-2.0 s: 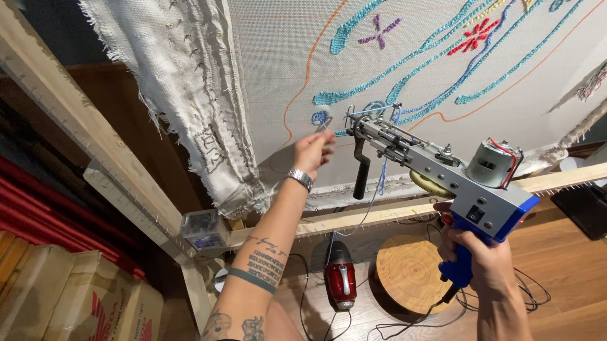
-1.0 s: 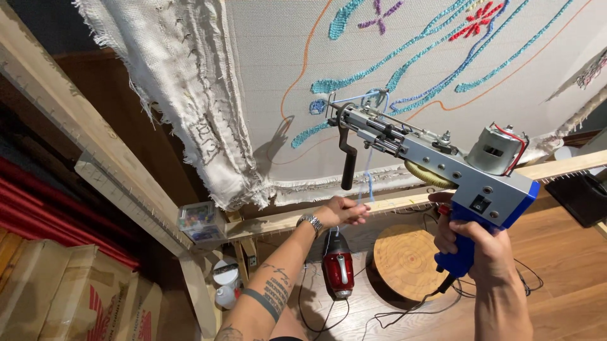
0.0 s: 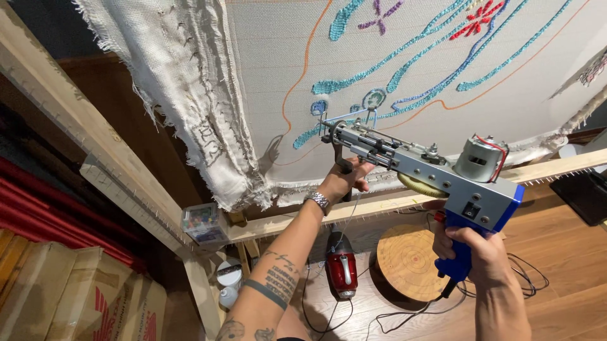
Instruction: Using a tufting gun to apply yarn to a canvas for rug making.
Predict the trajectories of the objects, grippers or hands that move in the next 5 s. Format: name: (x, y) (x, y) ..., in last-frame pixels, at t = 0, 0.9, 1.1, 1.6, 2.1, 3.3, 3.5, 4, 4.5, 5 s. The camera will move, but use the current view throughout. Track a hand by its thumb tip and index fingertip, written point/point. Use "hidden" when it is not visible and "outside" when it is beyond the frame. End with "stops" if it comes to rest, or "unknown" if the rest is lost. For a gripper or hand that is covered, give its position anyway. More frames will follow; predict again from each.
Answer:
blue and silver tufting gun: (438, 180) (430, 170) (428, 168) (418, 160) (383, 167) (382, 158) (386, 157) (428, 163) (447, 166) (457, 164)
light blue yarn strand: (356, 204) (349, 202) (346, 201) (343, 193) (336, 181) (347, 174) (347, 174) (347, 174) (364, 188) (358, 187)
left hand: (375, 165)/(359, 173) (372, 162)/(371, 159) (372, 157)/(374, 157) (371, 152)/(360, 148) (344, 145)/(336, 142) (342, 136)/(337, 131) (343, 133)/(340, 131) (365, 148)/(370, 155) (380, 158)/(381, 163) (380, 155)/(377, 157)
right hand: (448, 231)/(427, 208) (435, 217)/(425, 207) (433, 216)/(417, 200) (413, 207)/(412, 203) (373, 210)/(368, 199) (373, 190)/(366, 194) (375, 189)/(369, 199) (427, 210)/(419, 191) (451, 217)/(431, 192) (458, 217)/(437, 192)

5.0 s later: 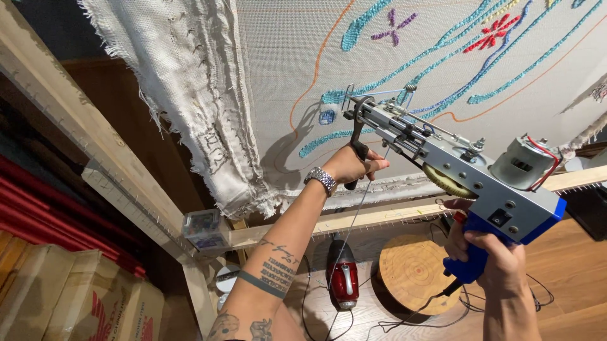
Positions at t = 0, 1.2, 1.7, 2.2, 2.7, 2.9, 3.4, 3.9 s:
blue and silver tufting gun: (469, 177) (441, 181) (430, 173) (385, 170) (389, 170) (391, 169) (397, 167) (436, 176)
light blue yarn strand: (364, 196) (357, 208) (354, 205) (341, 193) (338, 174) (344, 177) (365, 187) (393, 201)
left hand: (387, 164)/(384, 166) (375, 181)/(370, 187) (375, 179)/(365, 173) (354, 157)/(345, 153) (349, 148)/(345, 144) (351, 144)/(349, 144) (353, 143)/(351, 141) (374, 159)/(378, 161)
right hand: (469, 233)/(447, 206) (444, 232)/(426, 211) (426, 223)/(419, 212) (383, 214)/(381, 213) (379, 208)/(372, 213) (381, 203)/(378, 199) (386, 205)/(384, 199) (436, 227)/(431, 220)

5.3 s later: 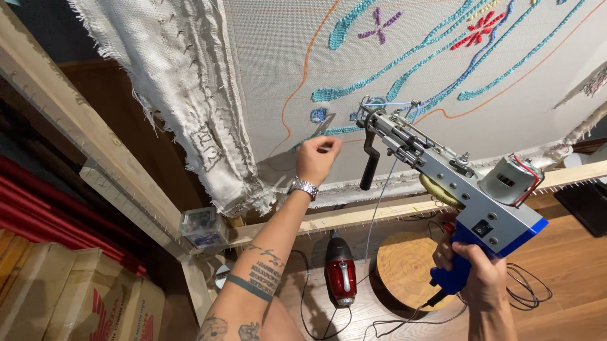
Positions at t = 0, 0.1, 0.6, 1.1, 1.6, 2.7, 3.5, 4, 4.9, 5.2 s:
blue and silver tufting gun: (460, 189) (461, 190) (459, 192) (457, 191) (458, 193) (456, 194) (448, 196) (447, 200) (440, 200) (423, 187)
left hand: (339, 143)/(340, 143) (331, 134)/(324, 131) (319, 122)/(318, 121) (319, 134)/(321, 133) (324, 127)/(319, 123) (327, 129)/(328, 116) (331, 122)/(325, 95) (317, 110)/(325, 98) (330, 120)/(321, 96) (328, 127)/(321, 94)
right hand: (456, 245)/(450, 229) (455, 247)/(452, 231) (457, 250)/(447, 235) (454, 250)/(444, 232) (456, 252)/(444, 232) (453, 253)/(440, 231) (447, 250)/(430, 229) (446, 256)/(429, 230) (441, 257)/(425, 234) (424, 242)/(413, 223)

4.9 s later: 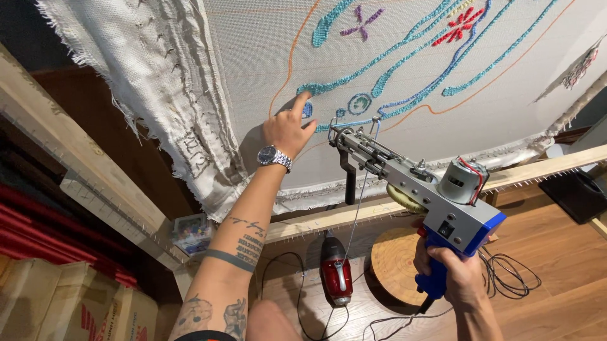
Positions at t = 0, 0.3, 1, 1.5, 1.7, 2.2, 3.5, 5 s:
blue and silver tufting gun: (427, 193) (410, 181) (401, 177) (415, 186) (430, 191) (439, 194) (423, 176) (382, 187)
light blue yarn strand: (359, 204) (359, 204) (359, 204) (359, 204) (359, 204) (345, 213) (336, 207) (324, 192)
left hand: (316, 119)/(307, 95) (315, 126)/(306, 93) (312, 126)/(307, 93) (305, 125)/(308, 105) (312, 151)/(315, 146) (362, 176)/(366, 185) (364, 173)/(363, 175) (330, 157)/(319, 159)
right hand: (430, 249)/(413, 228) (413, 236)/(401, 218) (405, 230)/(391, 209) (419, 236)/(404, 217) (436, 245)/(421, 228) (453, 252)/(423, 227) (431, 228)/(409, 209) (375, 230)/(373, 221)

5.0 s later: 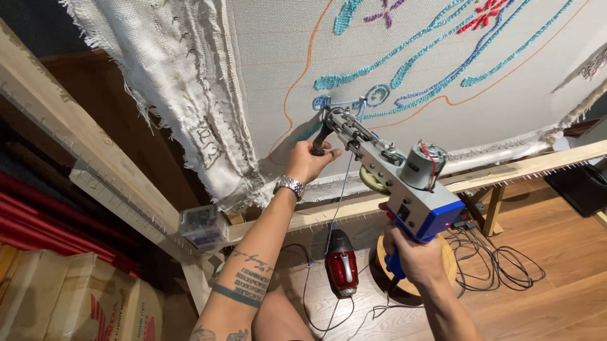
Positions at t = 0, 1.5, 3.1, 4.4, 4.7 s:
blue and silver tufting gun: (396, 184) (376, 169) (410, 169) (378, 168) (326, 191)
left hand: (340, 152)/(328, 154) (328, 142)/(321, 143) (360, 145)/(347, 138) (307, 175)/(305, 177) (265, 196)/(269, 215)
right hand: (388, 229)/(386, 219) (374, 212)/(372, 213) (402, 217)/(400, 197) (444, 179)/(404, 173) (347, 130)/(346, 119)

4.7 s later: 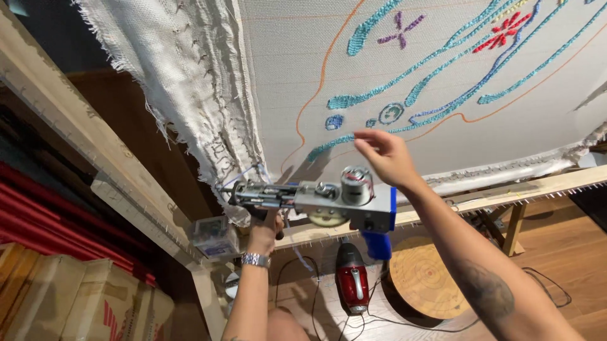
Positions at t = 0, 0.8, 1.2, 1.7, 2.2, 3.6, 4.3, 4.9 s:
blue and silver tufting gun: (334, 202) (328, 208) (346, 201) (408, 190) (461, 203) (467, 196) (402, 183) (408, 174)
left hand: (274, 204)/(277, 224) (275, 231)/(269, 234) (292, 228)/(288, 224) (342, 203)/(343, 203) (385, 201)/(377, 207) (389, 175)/(383, 183) (359, 149)/(354, 162) (358, 144)/(358, 157)
right hand: (356, 142)/(355, 132) (342, 142)/(336, 117) (409, 185)/(368, 193) (424, 218)/(427, 224) (474, 246)/(462, 241) (460, 237)/(464, 244) (408, 220)/(409, 212) (405, 204)/(405, 204)

